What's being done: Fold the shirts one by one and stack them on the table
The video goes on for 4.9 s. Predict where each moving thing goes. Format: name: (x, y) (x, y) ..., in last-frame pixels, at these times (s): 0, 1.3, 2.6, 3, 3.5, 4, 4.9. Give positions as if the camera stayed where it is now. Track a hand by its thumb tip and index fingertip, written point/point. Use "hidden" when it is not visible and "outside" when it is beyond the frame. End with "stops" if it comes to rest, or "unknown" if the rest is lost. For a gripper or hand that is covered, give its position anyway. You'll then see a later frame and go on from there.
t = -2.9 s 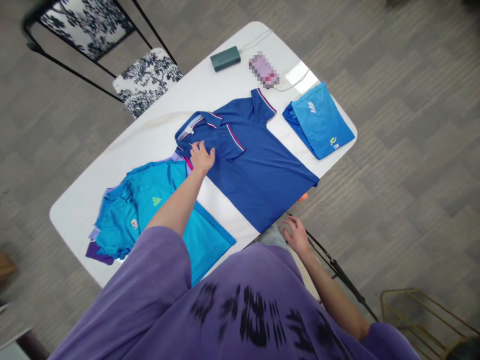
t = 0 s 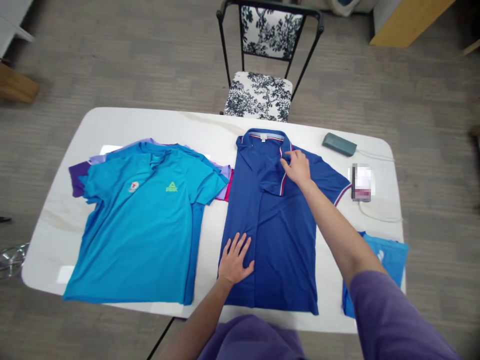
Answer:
navy blue polo shirt: (274, 220) (268, 215) (299, 237) (305, 237) (280, 223) (265, 222) (273, 216)
left hand: (252, 264)/(251, 237) (249, 261)/(249, 237) (336, 215)/(331, 209) (356, 203)/(353, 194) unknown
right hand: (286, 161)/(290, 156) (271, 189)/(276, 181) (337, 318)/(339, 310) (330, 314)/(329, 311) (303, 334)/(297, 330) (271, 323)/(262, 310) (277, 301)/(274, 296)

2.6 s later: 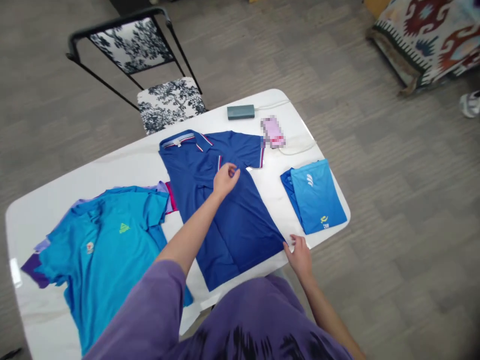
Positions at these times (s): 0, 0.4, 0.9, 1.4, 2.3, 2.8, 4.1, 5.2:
navy blue polo shirt: (221, 205) (235, 202) (211, 202) (202, 209) (208, 201) (207, 205) (157, 288) (198, 207)
left hand: (239, 173)/(237, 170) (266, 153)/(261, 147) unknown
right hand: (286, 243)/(289, 236) (283, 243)/(283, 242) (259, 269)/(252, 269) (241, 277)/(231, 272) (243, 259)/(239, 257) (251, 249)/(252, 244) (201, 352)/(214, 327) (192, 184)/(203, 179)

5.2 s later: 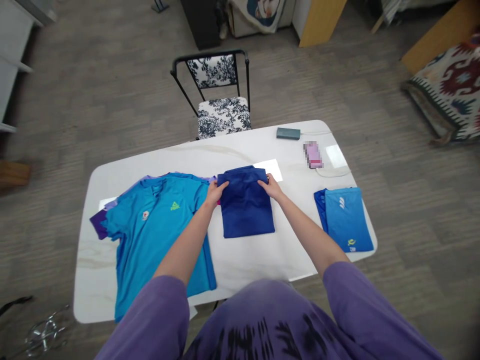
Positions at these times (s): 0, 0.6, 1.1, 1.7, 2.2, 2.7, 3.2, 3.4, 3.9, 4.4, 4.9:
navy blue polo shirt: (246, 203) (284, 306) (399, 301) (354, 220) (343, 216) stops
turquoise T-shirt with green logo: (157, 235) (157, 235) (157, 235) (157, 235) (157, 235) (157, 235) (159, 242) (156, 243) (210, 233) (260, 222) (259, 222)
left hand: (231, 183)/(226, 183) outside/(245, 327) (405, 293)/(381, 269) (300, 270)/(289, 253) (210, 332)/(205, 336) (193, 299)/(193, 298) (182, 304)/(185, 304) (188, 307)/(189, 308) (264, 293)/(264, 292) (313, 264)/(311, 253) (249, 218)/(232, 197)
right hand: (257, 182)/(264, 180) outside outside (360, 228)/(364, 212) (317, 237)/(316, 234) (203, 211)/(207, 212) (189, 196)/(193, 195) (197, 191)/(200, 190) (250, 183)/(251, 176) (307, 177)/(307, 169) (285, 240)/(287, 215)

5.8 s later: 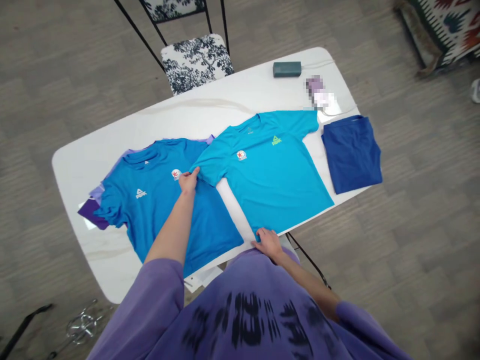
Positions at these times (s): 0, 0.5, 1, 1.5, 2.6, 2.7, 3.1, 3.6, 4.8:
turquoise T-shirt with green logo: (271, 172) (272, 175) (291, 169) (291, 165) (294, 162) (295, 164) (295, 162) (280, 166) (278, 166)
right hand: (254, 242)/(255, 238) (264, 240)/(262, 240) (295, 232)/(287, 228) (308, 220)/(304, 216) (335, 195)/(338, 192) (337, 193)/(339, 192) (336, 196)/(334, 197) (323, 208)/(319, 206) (308, 203)/(311, 195)

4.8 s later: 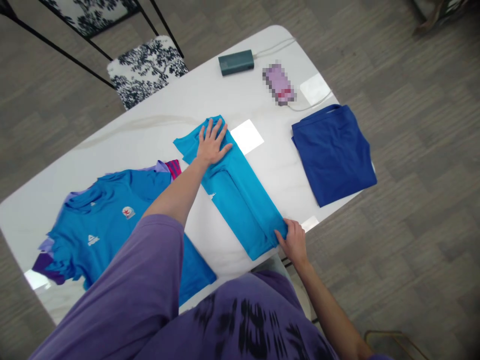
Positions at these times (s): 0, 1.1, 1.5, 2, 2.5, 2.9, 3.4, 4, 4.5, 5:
turquoise T-shirt with green logo: (234, 190) (232, 276) (215, 292) (230, 207) (229, 210) (258, 259) (422, 207) (346, 149) (336, 150) (336, 150)
blue T-shirt with white logo: (124, 232) (124, 232) (124, 232) (124, 232) (124, 232) (124, 232) (124, 232) (124, 232) (124, 232) (122, 266)
left hand: (232, 144)/(224, 125) outside/(233, 352) outside/(186, 357) (196, 189)/(187, 193) unknown
right hand: (278, 231)/(281, 219) (298, 350)/(298, 336) outside/(286, 334) (240, 176)/(247, 167) (237, 184)/(241, 180) (343, 303)/(333, 267) outside (350, 151)/(347, 133) (263, 195)/(265, 194) (131, 196)/(138, 190)

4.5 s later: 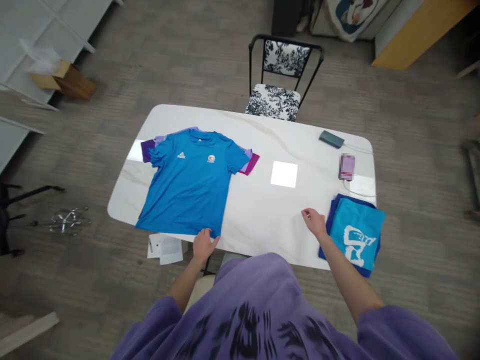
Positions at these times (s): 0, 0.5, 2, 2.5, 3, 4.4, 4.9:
blue T-shirt with white logo: (189, 182) (188, 184) (277, 200) (275, 200) (277, 200) (273, 208) (275, 208)
left hand: (217, 237)/(213, 234) (206, 231)/(207, 230) (318, 259)/(319, 254) (271, 217)/(264, 202) (263, 223)/(253, 209) (222, 248)/(218, 250) (222, 178)/(219, 176)
right hand: (304, 212)/(302, 213) (236, 157)/(239, 157) (343, 172)/(346, 170) (328, 191)/(333, 183) (325, 200)/(326, 193) (309, 267)/(312, 266) (254, 239)/(254, 239)

